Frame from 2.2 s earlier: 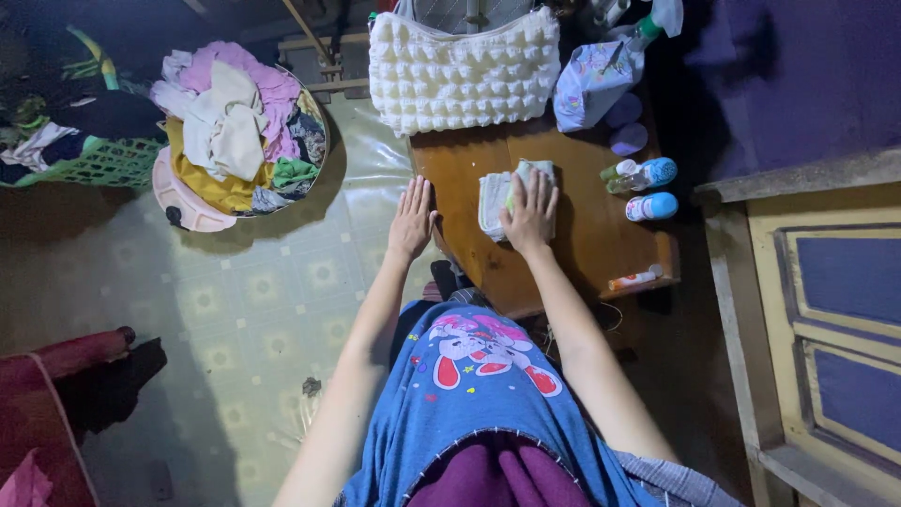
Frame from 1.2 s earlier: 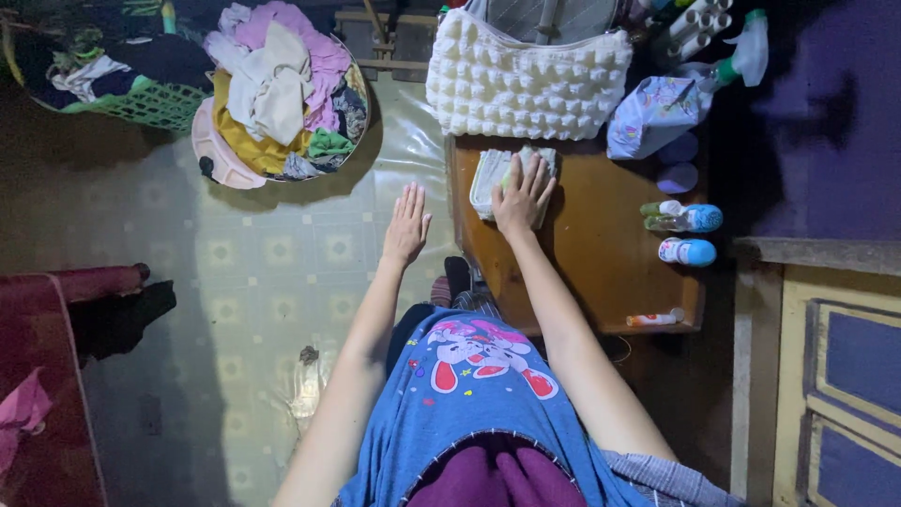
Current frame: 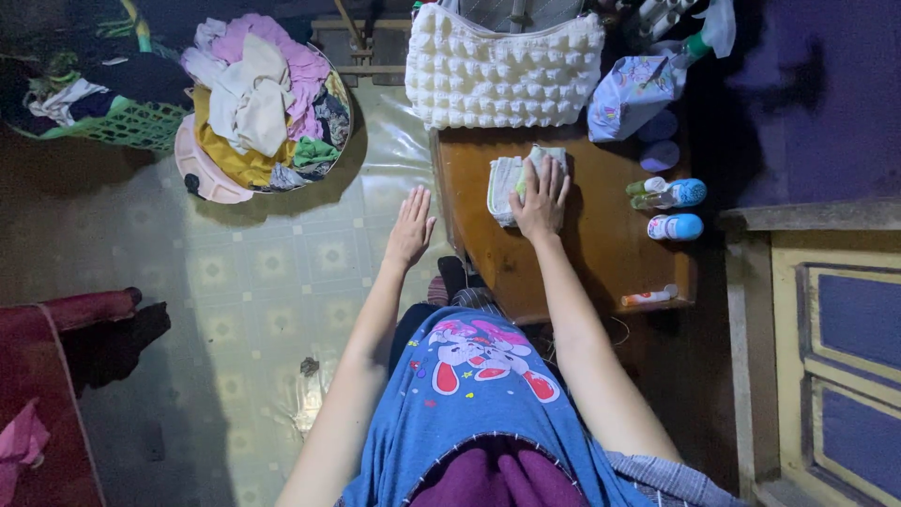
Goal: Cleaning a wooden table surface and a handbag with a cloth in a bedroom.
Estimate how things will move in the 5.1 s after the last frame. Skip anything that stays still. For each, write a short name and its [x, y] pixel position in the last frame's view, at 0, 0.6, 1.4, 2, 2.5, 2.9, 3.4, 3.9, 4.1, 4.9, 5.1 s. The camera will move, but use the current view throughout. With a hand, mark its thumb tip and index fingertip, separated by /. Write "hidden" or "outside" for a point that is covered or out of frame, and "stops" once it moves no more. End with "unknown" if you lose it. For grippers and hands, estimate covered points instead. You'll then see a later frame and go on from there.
folded white and green cloth: [525, 186] [492, 222] [546, 234] [509, 259] [578, 258] [531, 263] [553, 261] [587, 259] [562, 263] [589, 257] [562, 254]
left hand: [434, 218]/[426, 190] [439, 227]/[432, 199] [438, 245]/[431, 217] [451, 255]/[444, 227] [485, 256]/[475, 222] stops
right hand: [514, 190]/[530, 157] [483, 231]/[486, 196] [531, 235]/[557, 209] [500, 265]/[508, 233] [564, 257]/[593, 235] [517, 269]/[533, 237] [539, 264]/[559, 233] [572, 257]/[606, 236] [549, 267]/[569, 235] [572, 254]/[604, 232] [547, 255]/[574, 228]

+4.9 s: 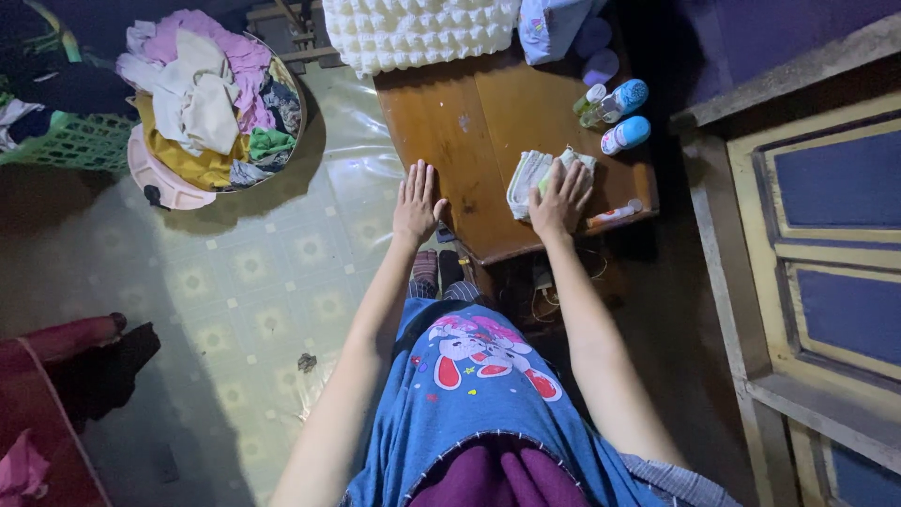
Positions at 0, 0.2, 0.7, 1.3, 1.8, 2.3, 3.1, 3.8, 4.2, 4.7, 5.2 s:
folded white and green cloth: [548, 184] [521, 187] [476, 194] [526, 167] [479, 186] [531, 180] [528, 190] stops
small white and orange tube: [614, 214] [614, 214] [614, 214] [614, 214] [614, 214] [614, 214] [603, 200] [593, 186] [572, 143] [582, 86] [581, 96]
left hand: [446, 199]/[428, 165] [446, 199]/[427, 165] [446, 200]/[427, 166] [446, 200]/[428, 167] [446, 200]/[428, 166] [445, 202]/[427, 167] [454, 194]/[440, 160] [448, 188]/[435, 155] [445, 179]/[430, 145] [439, 173]/[422, 140] [440, 173]/[423, 139]
right hand: [532, 186]/[559, 156] [507, 192]/[528, 158] [467, 205]/[468, 168] [514, 174]/[535, 140] [469, 201]/[472, 163] [520, 183]/[541, 153] [600, 203]/[630, 194] [580, 178]/[611, 155] [561, 141]/[577, 124] [575, 85]/[584, 74] [577, 88]/[588, 82]

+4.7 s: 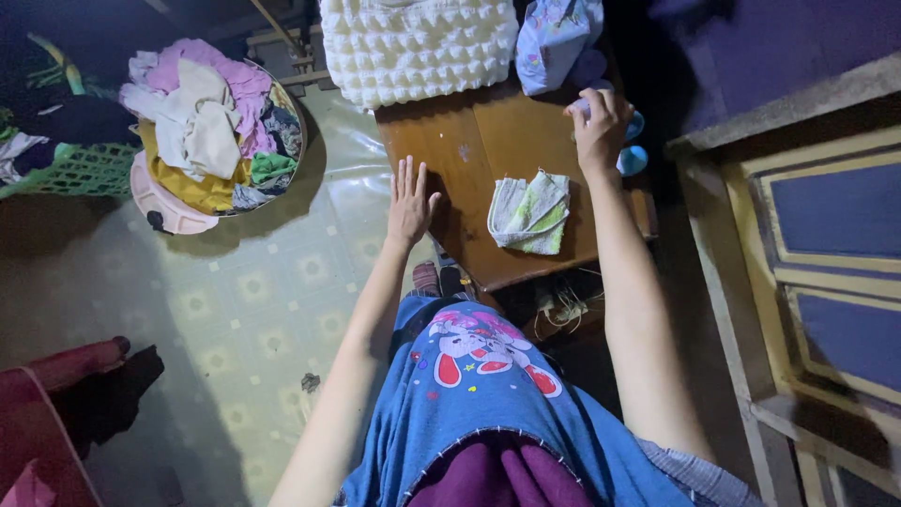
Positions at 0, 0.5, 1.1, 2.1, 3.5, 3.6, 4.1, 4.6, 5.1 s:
right hand: [572, 107]/[580, 96] [573, 109]/[585, 103] [567, 115]/[581, 102] [524, 197]/[542, 173] [588, 115]/[609, 109] [589, 114]/[610, 107] [578, 117]/[600, 105] stops

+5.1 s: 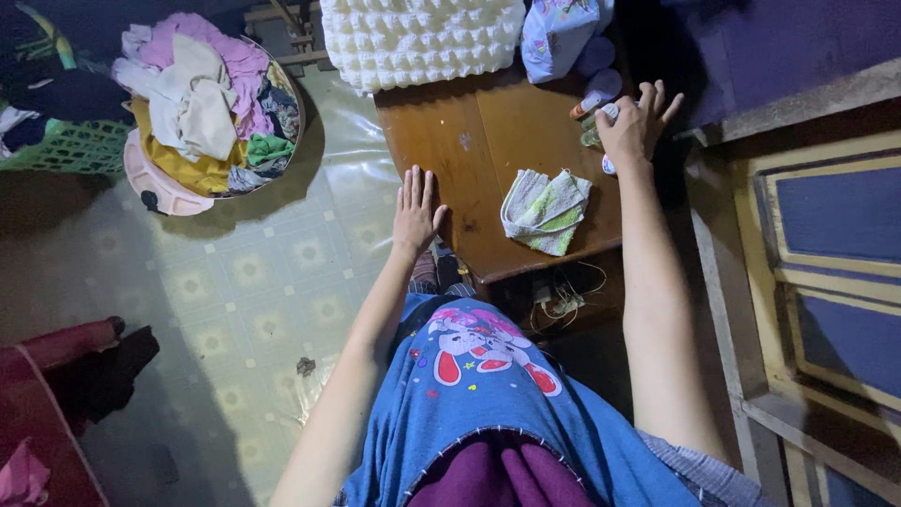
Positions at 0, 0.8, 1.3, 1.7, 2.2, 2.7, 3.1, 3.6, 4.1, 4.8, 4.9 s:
folded white and green cloth: [545, 211] [545, 211] [545, 211] [545, 211] [545, 211] [545, 211] [545, 211] [545, 211] [514, 209] [555, 199] [545, 203]
right hand: [599, 110]/[617, 106] [589, 94]/[593, 94] [593, 92]/[594, 95] [597, 95]/[605, 82] [609, 132]/[631, 118] [598, 136]/[614, 137] [602, 137]/[619, 135] [560, 163]/[569, 154] [499, 199]/[521, 173] [540, 186]/[564, 167] [527, 192]/[553, 171]

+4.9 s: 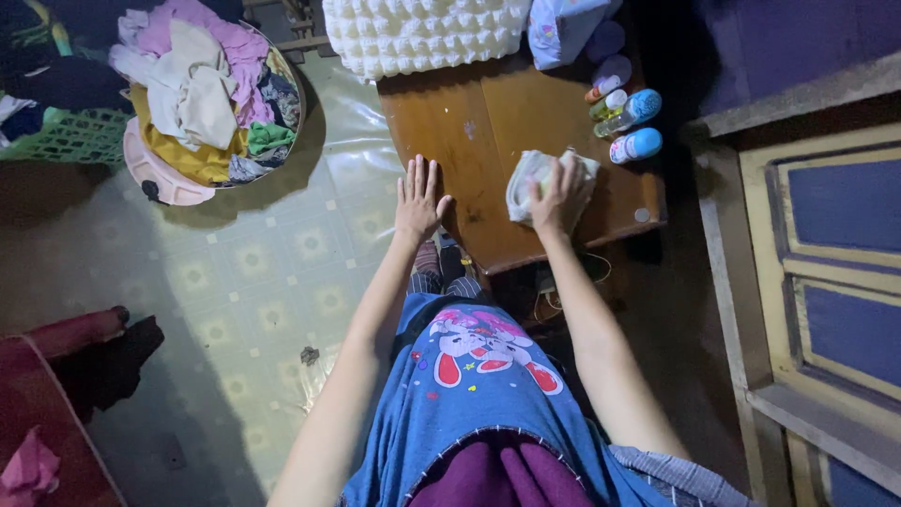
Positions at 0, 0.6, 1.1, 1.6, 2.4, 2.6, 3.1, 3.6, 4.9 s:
folded white and green cloth: [549, 189] [551, 206] [580, 201] [500, 207] [526, 176] [481, 191] [536, 142] [486, 136] [445, 154]
left hand: [451, 196]/[430, 160] [449, 194]/[431, 159] [450, 194]/[431, 160] [452, 195]/[432, 160] [450, 197]/[431, 161] [445, 201]/[433, 165] [444, 203]/[428, 164] [422, 184]/[402, 150] [420, 194]/[394, 160]
right hand: [530, 178]/[557, 156] [527, 206]/[552, 179] [566, 193]/[596, 176] [485, 216]/[489, 183] [515, 180]/[539, 156] [470, 210]/[481, 171] [517, 155]/[536, 119] [474, 148]/[494, 110] [440, 177]/[437, 137]

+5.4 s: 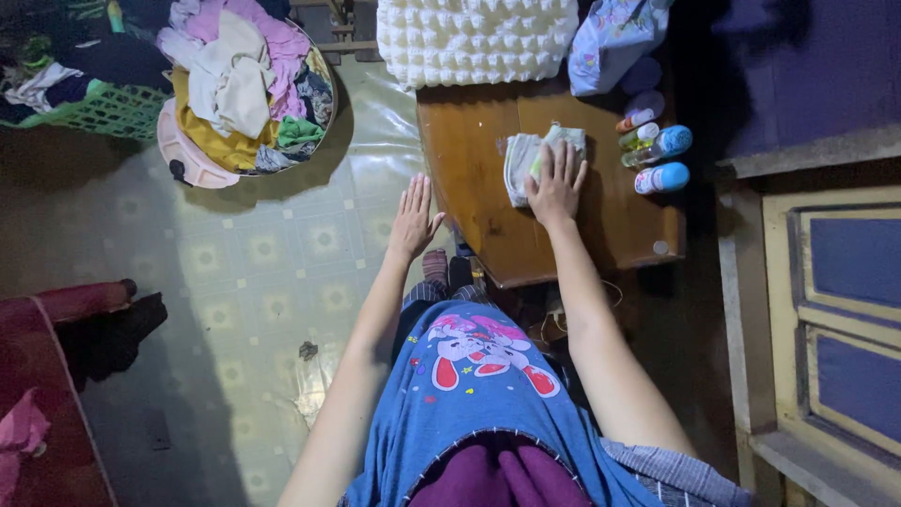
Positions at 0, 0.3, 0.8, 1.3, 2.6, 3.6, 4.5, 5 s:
folded white and green cloth: [542, 166] [531, 174] [493, 215] [565, 194] [573, 229] [575, 216] [542, 180] [508, 170]
left hand: [445, 213]/[425, 178] [445, 220]/[426, 185] [453, 220]/[441, 184] [468, 224]/[450, 185] [465, 222]/[450, 185] [463, 223]/[449, 186] [452, 197]/[439, 158] [449, 191]/[431, 146]
right hand: [525, 178]/[540, 143] [515, 179]/[542, 148] [487, 239]/[482, 203] [546, 202]/[573, 173] [556, 235]/[584, 207] [560, 222]/[586, 198] [527, 191]/[542, 160] [498, 182]/[510, 148]

